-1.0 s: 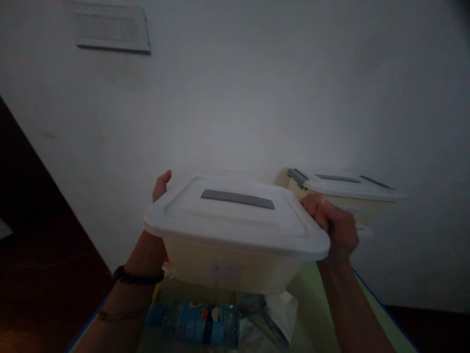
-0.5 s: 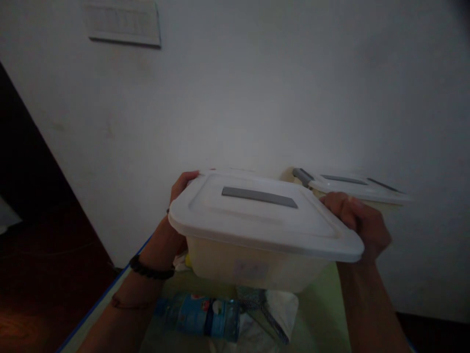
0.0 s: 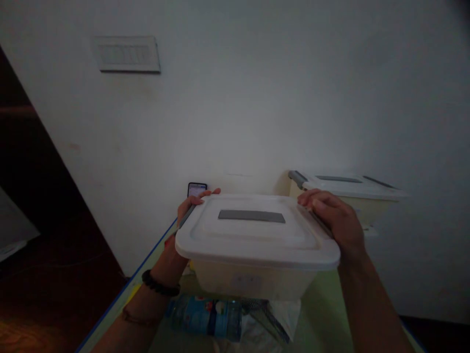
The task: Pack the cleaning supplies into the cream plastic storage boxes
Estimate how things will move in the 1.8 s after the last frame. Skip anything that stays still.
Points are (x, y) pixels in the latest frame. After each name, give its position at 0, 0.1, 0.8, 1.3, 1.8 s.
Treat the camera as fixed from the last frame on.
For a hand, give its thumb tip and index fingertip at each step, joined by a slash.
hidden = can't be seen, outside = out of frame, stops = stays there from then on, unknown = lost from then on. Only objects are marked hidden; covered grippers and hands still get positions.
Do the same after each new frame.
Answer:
cream plastic storage box: (253, 277) (255, 282) (259, 284) (245, 290) (234, 297)
white box lid with gray handle: (255, 225) (256, 225) (252, 227) (240, 237) (234, 242)
right hand: (319, 199)/(315, 213) (350, 193)/(332, 222) (348, 197)/(337, 226) (312, 205)/(319, 233) (307, 227)/(309, 252)

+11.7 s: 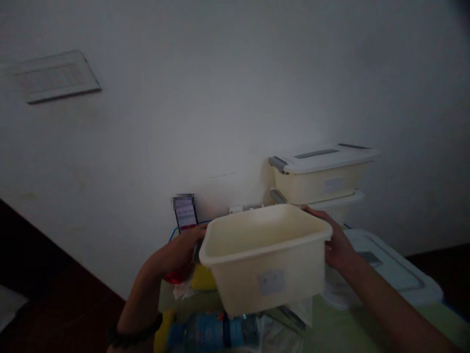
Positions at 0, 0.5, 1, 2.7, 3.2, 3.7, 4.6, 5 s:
cream plastic storage box: (266, 257) (270, 257) (267, 256) (259, 271) stops
red roll of garbage bags: (178, 272) (178, 272) hidden (230, 231) (221, 233) (218, 232) (226, 220) (224, 213)
left hand: (206, 241)/(222, 241) (199, 233)/(205, 232) unknown

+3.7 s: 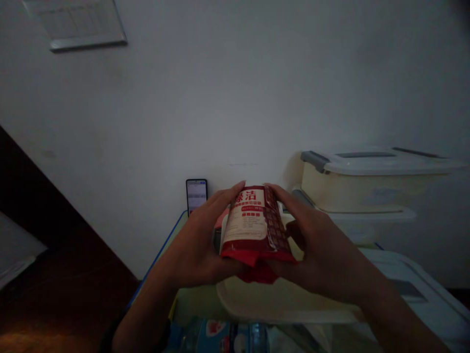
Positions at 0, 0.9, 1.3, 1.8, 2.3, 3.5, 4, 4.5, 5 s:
red roll of garbage bags: (254, 229) (278, 217) (269, 206) (258, 201) (264, 210) (284, 218) (302, 203) (275, 274) (289, 243)
left hand: (253, 262)/(252, 184) (241, 231)/(245, 191) (245, 239)/(236, 185) (256, 242)/(242, 177) (271, 249)/(250, 190) (229, 232)/(236, 203) (250, 243)/(253, 201) outside/(256, 187) (265, 314)/(261, 188)
right hand: (264, 258)/(262, 188) (306, 213)/(279, 201) (286, 209)/(296, 195) (301, 194)/(275, 187) (292, 213)/(278, 195) (312, 237)/(293, 207) (326, 191)/(308, 179) (268, 231)/(269, 233) (301, 181)/(283, 188)

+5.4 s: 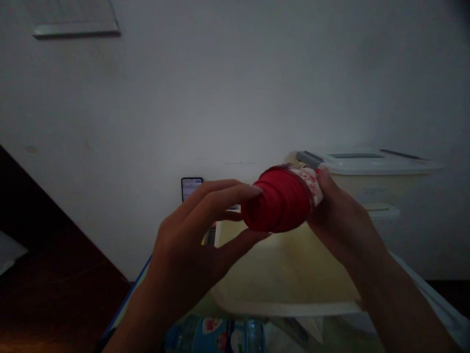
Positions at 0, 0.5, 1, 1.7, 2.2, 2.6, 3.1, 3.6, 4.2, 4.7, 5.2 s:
red roll of garbage bags: (285, 197) (279, 201) (287, 188) (278, 193) (271, 192) (277, 201) (283, 260) (256, 232) (259, 230) (257, 232) (260, 230)
left hand: (261, 235)/(261, 194) (259, 230)/(240, 194) (250, 212)/(249, 195) (250, 222)/(241, 199) (245, 220)/(234, 178) (245, 235)/(249, 202) outside/(252, 176) (260, 276)/(241, 174) (257, 270)/(236, 174) (256, 283)/(242, 177) (249, 268)/(243, 177)

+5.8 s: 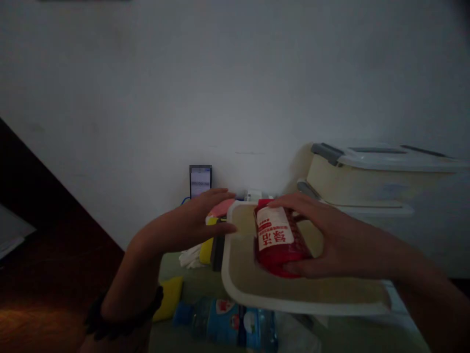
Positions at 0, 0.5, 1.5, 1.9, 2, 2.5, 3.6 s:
cream plastic storage box: (305, 279) (283, 260) (290, 262) (290, 256) (289, 256) (289, 253) (282, 250)
red roll of garbage bags: (280, 236) (247, 255) (253, 252) stops
left hand: (235, 231)/(236, 199) (235, 230)/(239, 219) (257, 235)/(262, 215) (257, 216)/(252, 202) (255, 218)/(253, 205) (255, 213)/(256, 206) (251, 205)/(243, 211)
right hand: (286, 271)/(265, 209) (260, 269)/(243, 256) (354, 223)/(337, 222) (328, 221)/(317, 220) (327, 223)/(315, 221) (318, 224)/(308, 219) (331, 260)/(311, 235)

